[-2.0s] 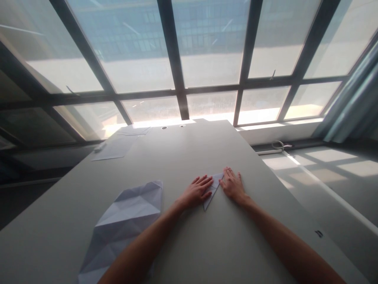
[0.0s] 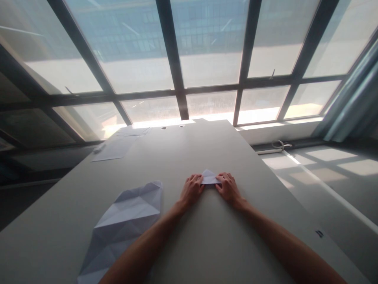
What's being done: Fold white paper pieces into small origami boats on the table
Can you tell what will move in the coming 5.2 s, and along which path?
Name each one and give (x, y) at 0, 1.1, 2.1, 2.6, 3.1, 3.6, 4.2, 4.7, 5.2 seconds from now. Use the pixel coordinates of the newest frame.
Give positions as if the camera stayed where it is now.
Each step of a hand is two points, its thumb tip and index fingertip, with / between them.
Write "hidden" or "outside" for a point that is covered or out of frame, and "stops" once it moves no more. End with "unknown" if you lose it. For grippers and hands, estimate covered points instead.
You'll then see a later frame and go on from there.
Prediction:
small folded white paper: (209, 178) (209, 181) (212, 184) (213, 184) (213, 185) (210, 186) stops
left hand: (204, 185)/(206, 178) (200, 178)/(203, 170) (208, 190)/(212, 178) (207, 188)/(211, 180) (208, 189)/(210, 179) (208, 188)/(206, 176) stops
right hand: (217, 184)/(215, 179) (219, 178)/(212, 174) (212, 189)/(212, 176) (217, 181)/(218, 171) (218, 179)/(214, 171) stops

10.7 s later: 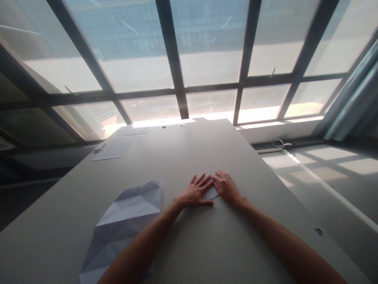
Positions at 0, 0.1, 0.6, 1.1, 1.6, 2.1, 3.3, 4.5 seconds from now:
left hand: (213, 205)/(215, 180) (213, 205)/(215, 180) (213, 195)/(209, 174) (213, 200)/(211, 176) (212, 196)/(212, 177) (212, 192)/(210, 177) (205, 181)/(206, 183) (212, 190)/(212, 175)

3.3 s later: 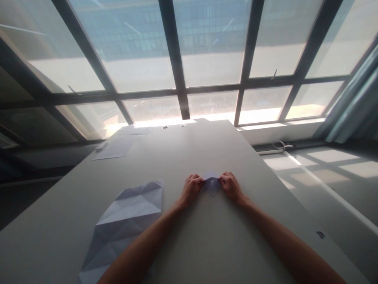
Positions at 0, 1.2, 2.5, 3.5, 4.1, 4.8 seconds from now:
left hand: (206, 181)/(206, 183) (212, 191)/(213, 176) (213, 193)/(212, 177) (213, 195)/(210, 175) (209, 183)/(211, 180) (208, 192)/(210, 176)
right hand: (219, 179)/(217, 182) (213, 189)/(210, 177) (226, 179)/(223, 170) (215, 195)/(211, 176) (217, 181)/(214, 183) (219, 187)/(212, 176)

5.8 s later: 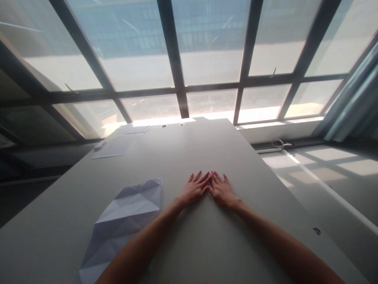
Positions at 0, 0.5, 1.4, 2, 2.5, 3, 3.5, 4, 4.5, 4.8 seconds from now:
left hand: (209, 188)/(212, 175) (207, 180)/(209, 177) (209, 185)/(210, 173) (208, 185)/(210, 174) (204, 183)/(205, 173) (205, 180)/(209, 171) unknown
right hand: (207, 187)/(209, 175) (213, 181)/(216, 172) (229, 179)/(226, 167) (212, 183)/(210, 173) (216, 181)/(212, 173) (222, 178)/(220, 169) (212, 184)/(211, 173) (216, 180)/(218, 169) (216, 180)/(217, 170) (213, 182)/(212, 172)

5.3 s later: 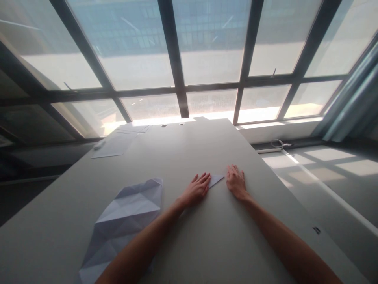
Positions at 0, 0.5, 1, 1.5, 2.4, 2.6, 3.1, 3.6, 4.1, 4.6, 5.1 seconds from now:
left hand: (209, 187)/(213, 177) (209, 185)/(212, 174) (205, 185)/(208, 174) (209, 186)/(210, 178) (208, 185)/(206, 181) (208, 184)/(206, 182) (208, 182)/(208, 182) (205, 180)/(206, 169) (202, 180)/(208, 175) (208, 186)/(210, 174) (211, 190)/(211, 174)
right hand: (230, 173)/(228, 166) (210, 185)/(208, 174) (211, 185)/(209, 174) (212, 183)/(210, 177) (211, 184)/(210, 180) (211, 185)/(210, 180) (215, 181)/(212, 174) (216, 178)/(216, 166) (215, 181)/(207, 175) (210, 187)/(207, 175) (213, 184)/(211, 173)

